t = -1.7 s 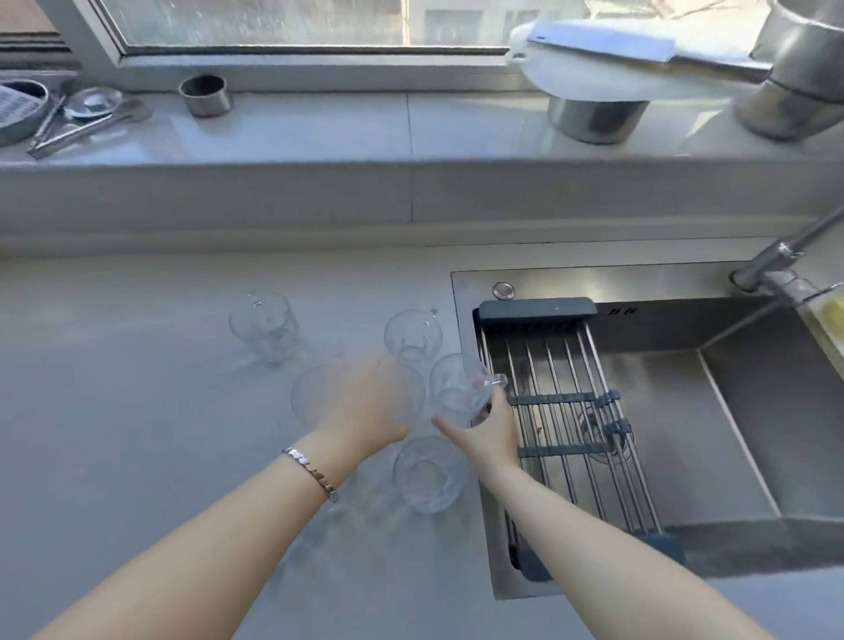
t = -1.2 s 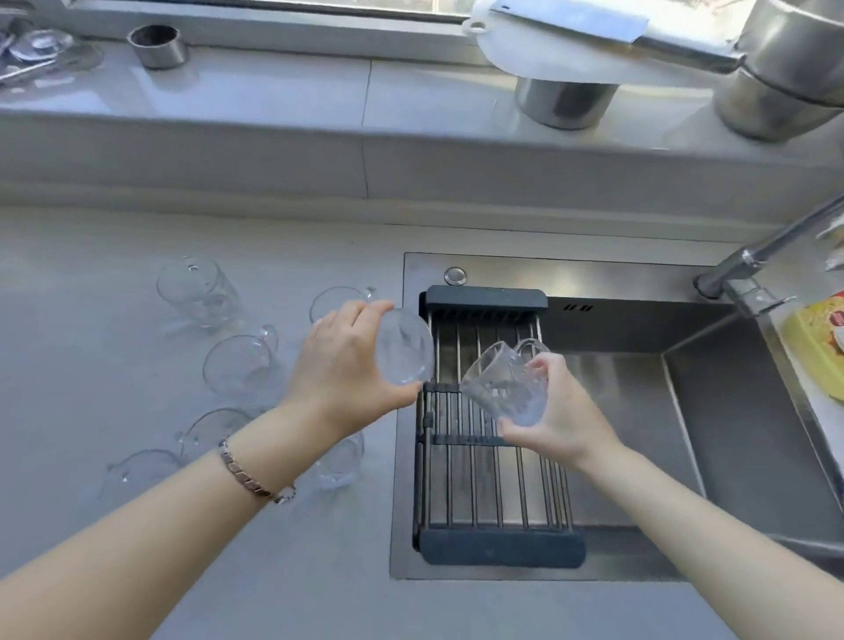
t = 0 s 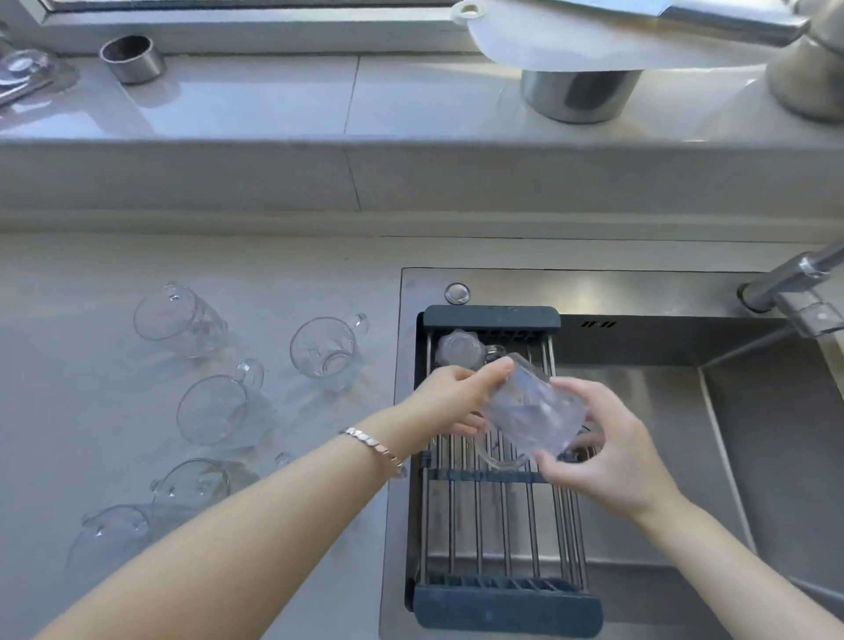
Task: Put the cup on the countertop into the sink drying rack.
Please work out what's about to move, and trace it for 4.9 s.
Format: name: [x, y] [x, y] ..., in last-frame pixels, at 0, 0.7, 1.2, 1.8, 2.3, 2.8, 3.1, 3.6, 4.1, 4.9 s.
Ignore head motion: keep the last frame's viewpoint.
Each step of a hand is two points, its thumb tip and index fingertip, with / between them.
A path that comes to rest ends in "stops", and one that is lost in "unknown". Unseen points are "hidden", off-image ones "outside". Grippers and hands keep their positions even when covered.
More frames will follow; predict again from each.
clear glass mug: [531, 412] [523, 357] stops
clear glass mug: [326, 352] [326, 352] [326, 355] [485, 443] [456, 409] [465, 411] [472, 413] [463, 410] [456, 409] [456, 409]
clear glass mug: [220, 410] [220, 410] [220, 410] [289, 388] [356, 406] [505, 468] [556, 443] [516, 408] stops
clear glass mug: [304, 506] [304, 506] [304, 506] [304, 506] [304, 506] [304, 506] [304, 506] [304, 506] [304, 506] [510, 525]
clear glass mug: [198, 491] [198, 491] [198, 491] [198, 491] [198, 491] [198, 491] [198, 491] [198, 491] [198, 491] [323, 514]
left hand: [509, 363]/[490, 381] [444, 394]/[463, 346] [291, 386]/[266, 326] [316, 409]/[295, 345] [369, 427]/[360, 357] [507, 426]/[488, 405] [484, 424]/[479, 373] [443, 426]/[472, 379] [287, 482]/[267, 417] [339, 538]/[330, 451]
right hand: [534, 455]/[540, 377] [512, 352]/[545, 336] [312, 404]/[357, 331] [469, 444]/[505, 419] [439, 395]/[481, 393] [488, 525]/[510, 436] [531, 456]/[570, 416] [496, 408]/[540, 390] [341, 564]/[367, 459] [492, 483]/[535, 483]

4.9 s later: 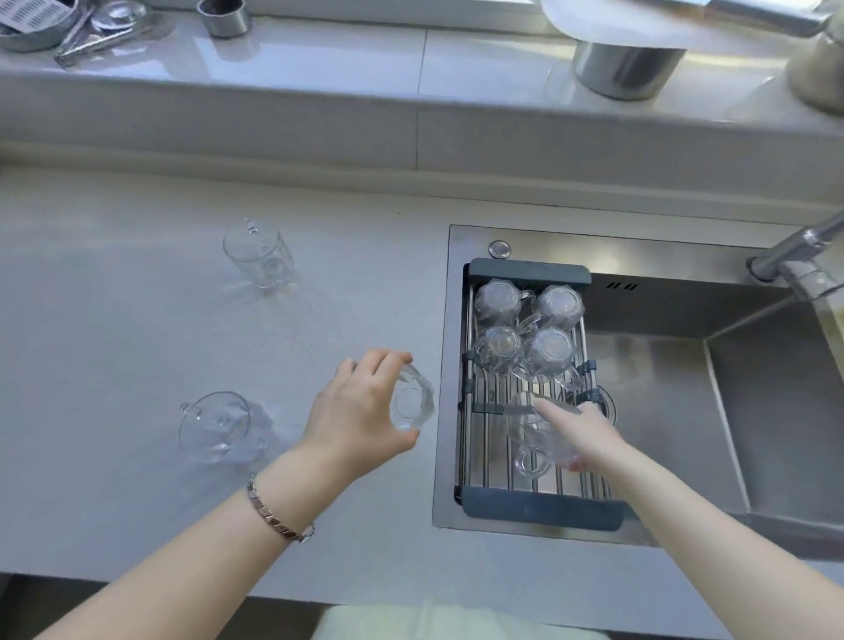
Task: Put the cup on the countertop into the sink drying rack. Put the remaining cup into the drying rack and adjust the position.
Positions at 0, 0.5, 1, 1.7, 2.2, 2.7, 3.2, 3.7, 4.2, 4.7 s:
clear glass mug: [547, 437] [500, 398] stops
clear glass mug: [406, 397] [411, 418] [579, 417] [562, 394] stops
clear glass mug: [259, 255] [259, 255] [259, 255] [259, 255] [259, 255] [259, 255] [288, 283] [563, 460] [527, 461] [498, 457]
clear glass mug: [222, 428] [222, 428] [222, 428] [222, 428] [206, 387] [189, 346] [217, 339] [420, 394] [434, 449] [413, 456]
left hand: [421, 416]/[412, 348] [429, 442]/[420, 370] [552, 366]/[531, 370] [478, 414]/[511, 379] [284, 427]/[261, 354] [210, 363]/[182, 313] [236, 359]/[214, 310] [430, 416]/[417, 348] [451, 469]/[431, 394] [432, 477]/[411, 402]
right hand: [534, 400]/[566, 410] [512, 397]/[515, 396] [563, 454]/[595, 387] [544, 408]/[585, 376] [391, 422]/[388, 405] [252, 304]/[301, 249] [267, 298]/[305, 262] [563, 428]/[552, 423] [530, 479]/[534, 424] [488, 440]/[498, 416]

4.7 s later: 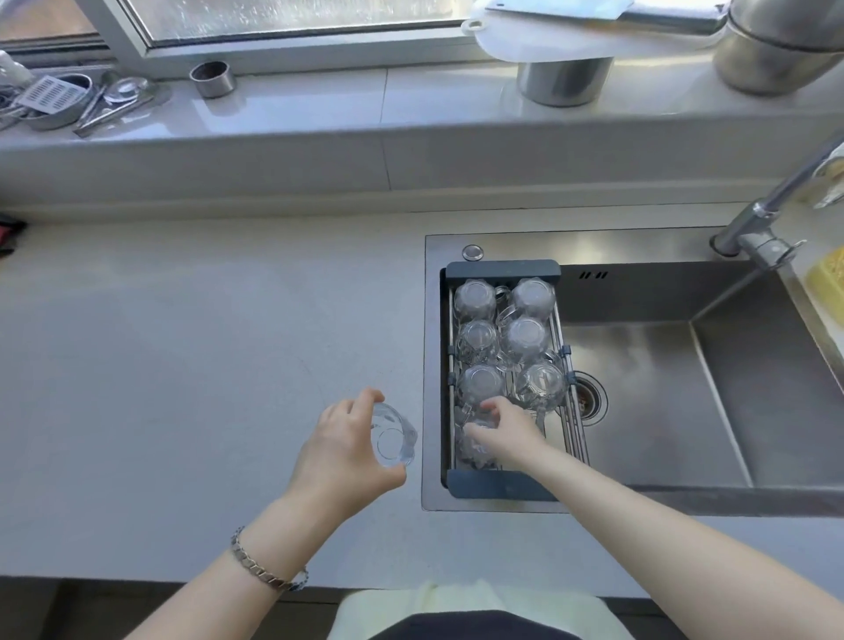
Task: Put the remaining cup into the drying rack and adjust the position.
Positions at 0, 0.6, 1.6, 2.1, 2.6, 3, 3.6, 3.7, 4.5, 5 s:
clear glass mug: [475, 301] [475, 301] [475, 301] [475, 301] [484, 292] [479, 254] [479, 254] [480, 262] [481, 292] [480, 294]
clear glass mug: [531, 300] [531, 300] [531, 300] [531, 300] [527, 294] [547, 271] [536, 260] [542, 266] [520, 299] [522, 298]
clear glass mug: [389, 435] [598, 424] [543, 438] [542, 445] stops
left hand: [405, 452]/[384, 387] [509, 416]/[503, 387] [489, 451]/[490, 420] [465, 314]/[472, 293] [476, 307]/[489, 272] [526, 264]/[513, 243] [543, 264]/[513, 254] [507, 269]/[494, 253] [476, 304]/[490, 276] [476, 304]/[490, 276]
right hand: [466, 424]/[478, 403] [581, 442]/[608, 405] [533, 407]/[590, 422] [540, 315]/[550, 285] [513, 304]/[526, 275] [547, 297]/[547, 245] [532, 283]/[541, 230] [553, 287]/[533, 244] [514, 317]/[534, 282] [512, 313]/[531, 287]

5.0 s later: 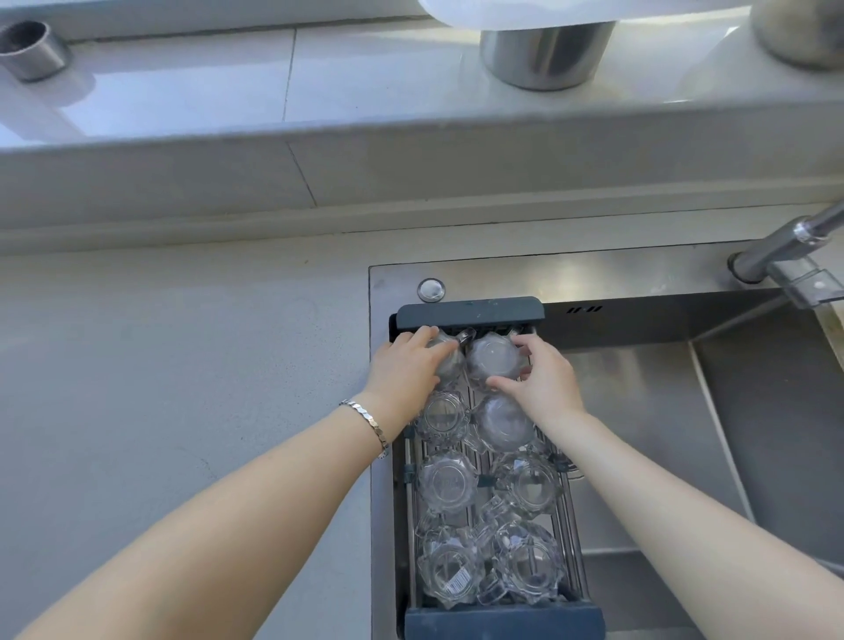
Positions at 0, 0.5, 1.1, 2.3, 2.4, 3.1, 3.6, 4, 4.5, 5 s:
clear glass mug: [504, 421] [499, 418] [538, 423] [500, 413] stops
clear glass mug: [447, 482] [447, 482] [447, 482] [447, 482] [447, 482] [457, 493] [455, 475] [456, 464] hidden hidden
clear glass mug: [525, 480] [525, 480] [525, 480] [525, 480] [525, 480] [543, 480] [592, 496] [551, 488] [503, 480] [504, 497]
left hand: [437, 368]/[454, 327] [436, 439]/[478, 397] [462, 434]/[454, 382] [447, 438]/[450, 395] [440, 460]/[463, 420] [428, 493]/[475, 473] [484, 488]/[450, 439] [478, 467]/[433, 425] [514, 526]/[476, 444] [509, 531]/[480, 469]
right hand: [484, 379]/[508, 337] [471, 438]/[507, 387] [531, 455]/[530, 376] [483, 438]/[519, 391] [494, 444]/[527, 383] [532, 513]/[548, 435] [570, 538]/[597, 451] [547, 531]/[551, 442] [546, 509]/[552, 422] [473, 493]/[524, 452]

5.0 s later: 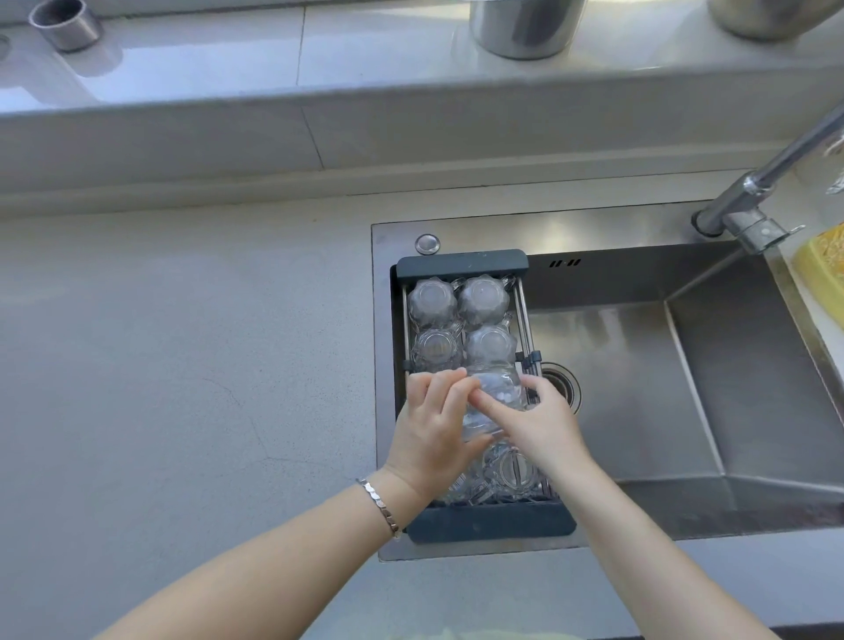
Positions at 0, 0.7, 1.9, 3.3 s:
clear glass mug: [512, 470] [512, 470] [506, 475] [535, 465]
left hand: [495, 431]/[470, 375] [452, 427]/[457, 385] [457, 493]/[473, 439] [455, 485]/[467, 429]
right hand: [464, 387]/[509, 369] [490, 427]/[510, 366] [492, 499]/[486, 433] [504, 482]/[553, 473]

